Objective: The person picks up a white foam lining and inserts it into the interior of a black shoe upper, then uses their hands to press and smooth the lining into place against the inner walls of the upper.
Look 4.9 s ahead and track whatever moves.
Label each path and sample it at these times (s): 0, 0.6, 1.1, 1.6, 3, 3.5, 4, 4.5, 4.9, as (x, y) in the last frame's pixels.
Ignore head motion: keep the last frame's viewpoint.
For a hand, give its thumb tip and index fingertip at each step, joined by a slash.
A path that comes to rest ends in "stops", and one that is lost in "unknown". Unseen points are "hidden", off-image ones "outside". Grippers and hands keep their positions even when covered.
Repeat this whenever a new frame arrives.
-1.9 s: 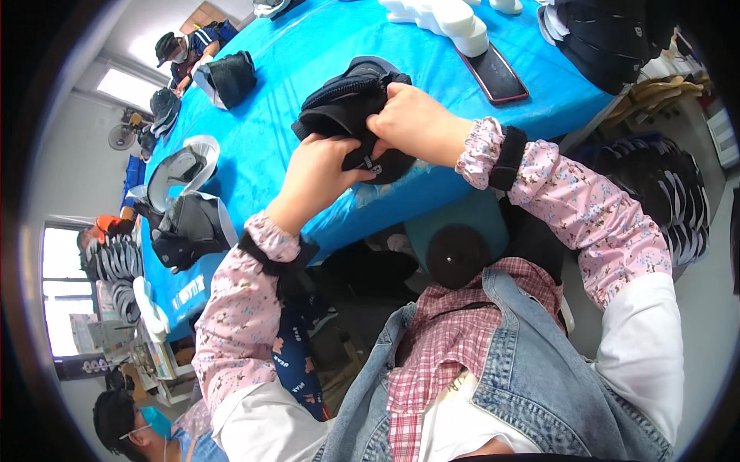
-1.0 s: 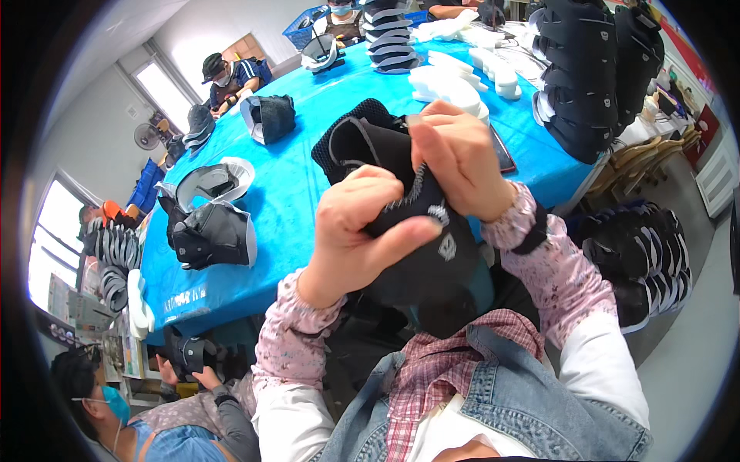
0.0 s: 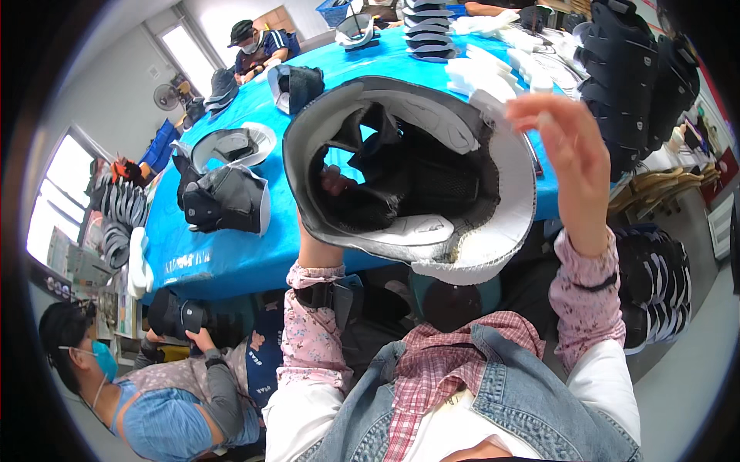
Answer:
black shoe upper: (407, 179) (377, 156) (373, 151) (357, 152) (421, 195) (439, 253) (431, 281) (445, 299) (455, 328)
left hand: (302, 178)/(317, 171) (283, 157)/(314, 137) (292, 168)/(327, 153) (253, 178)/(275, 149) (338, 108)/(356, 112) (375, 144)/(392, 154) (381, 172)/(400, 191) (398, 194)/(416, 201) (433, 206)/(451, 211)
right hand: (544, 123)/(518, 103) (404, 191)/(411, 178) (413, 178)/(411, 170) (441, 181)/(429, 135) (453, 160)/(453, 152) (443, 177)/(468, 124) (456, 148)/(471, 139) (452, 188)/(464, 177) (459, 249)/(463, 240)

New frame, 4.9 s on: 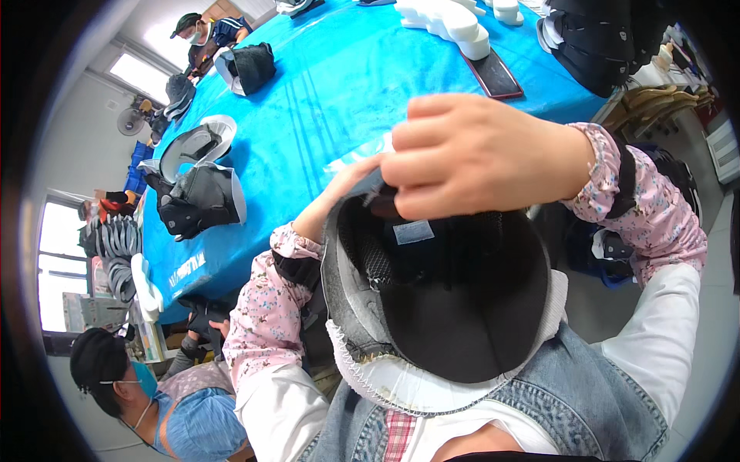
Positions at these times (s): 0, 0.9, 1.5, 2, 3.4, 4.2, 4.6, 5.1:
black shoe upper: (442, 289) (463, 277) (462, 286) (448, 280) (462, 261) (446, 292) (452, 297) (451, 306)
left hand: (394, 154)/(419, 154) (408, 168)/(422, 142) (390, 161)/(420, 142) (405, 152)/(421, 140) (416, 154)/(442, 126) (397, 209)/(398, 195) (412, 213)/(409, 192) (422, 219)/(416, 206)
right hand: (426, 200)/(426, 189) (445, 176)/(445, 164) (463, 198)/(470, 182) (432, 185)/(431, 171) (466, 172)/(463, 163) (456, 200)/(450, 181) (457, 192)/(452, 169) (451, 213)/(448, 202)

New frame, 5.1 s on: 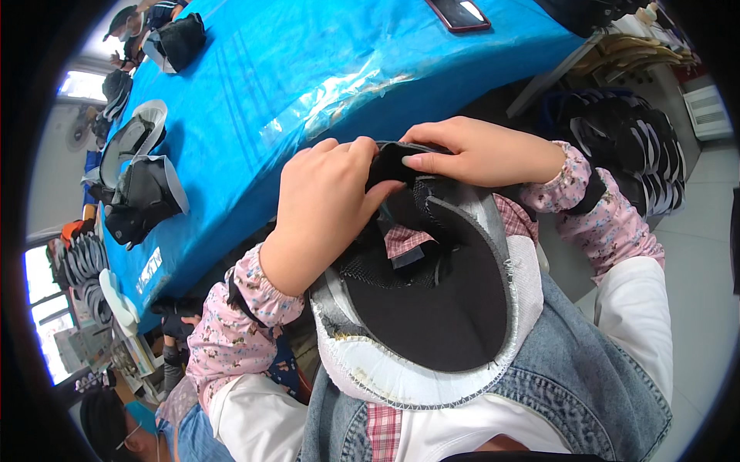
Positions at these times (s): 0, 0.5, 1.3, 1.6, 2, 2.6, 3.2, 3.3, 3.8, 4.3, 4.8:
black shoe upper: (425, 275) (422, 302) (418, 305) (419, 304) (424, 302) (393, 272) (375, 277) (378, 275) (376, 286) (377, 292) (382, 306)
left hand: (380, 176)/(370, 160) (391, 224)/(395, 214) (388, 209)/(374, 195) (387, 205)/(371, 195) (390, 192)/(374, 182) (344, 189)/(348, 178) (380, 248)/(358, 234) (384, 247)/(359, 234) (393, 249)/(376, 232) (403, 255)/(397, 232) (425, 278)/(424, 278)
right hand: (414, 165)/(410, 152) (438, 184)/(434, 194) (416, 214)/(434, 191) (418, 198)/(430, 179) (414, 183)/(432, 164) (460, 208)/(474, 191) (436, 240)/(459, 229) (440, 246)/(464, 231) (439, 246)/(460, 231) (434, 245)/(441, 226) (445, 238)/(441, 232)

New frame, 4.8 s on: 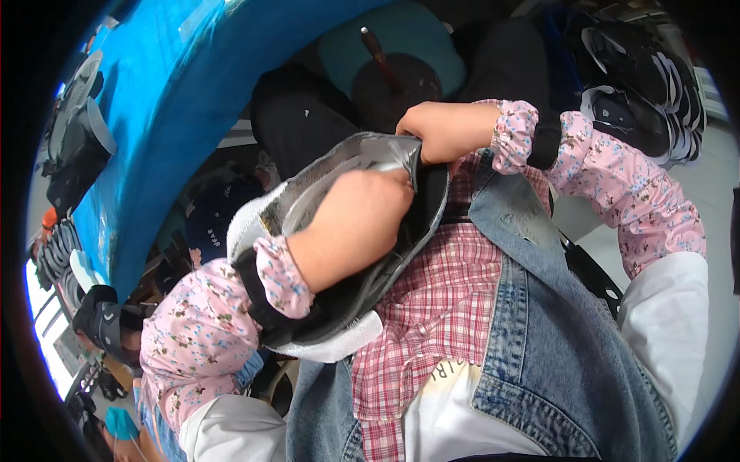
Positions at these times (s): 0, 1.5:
black shoe upper: (341, 245) (342, 215)
left hand: (392, 209)/(391, 209) (334, 178)/(328, 142)
right hand: (419, 160)/(414, 154) (411, 148)/(427, 138)

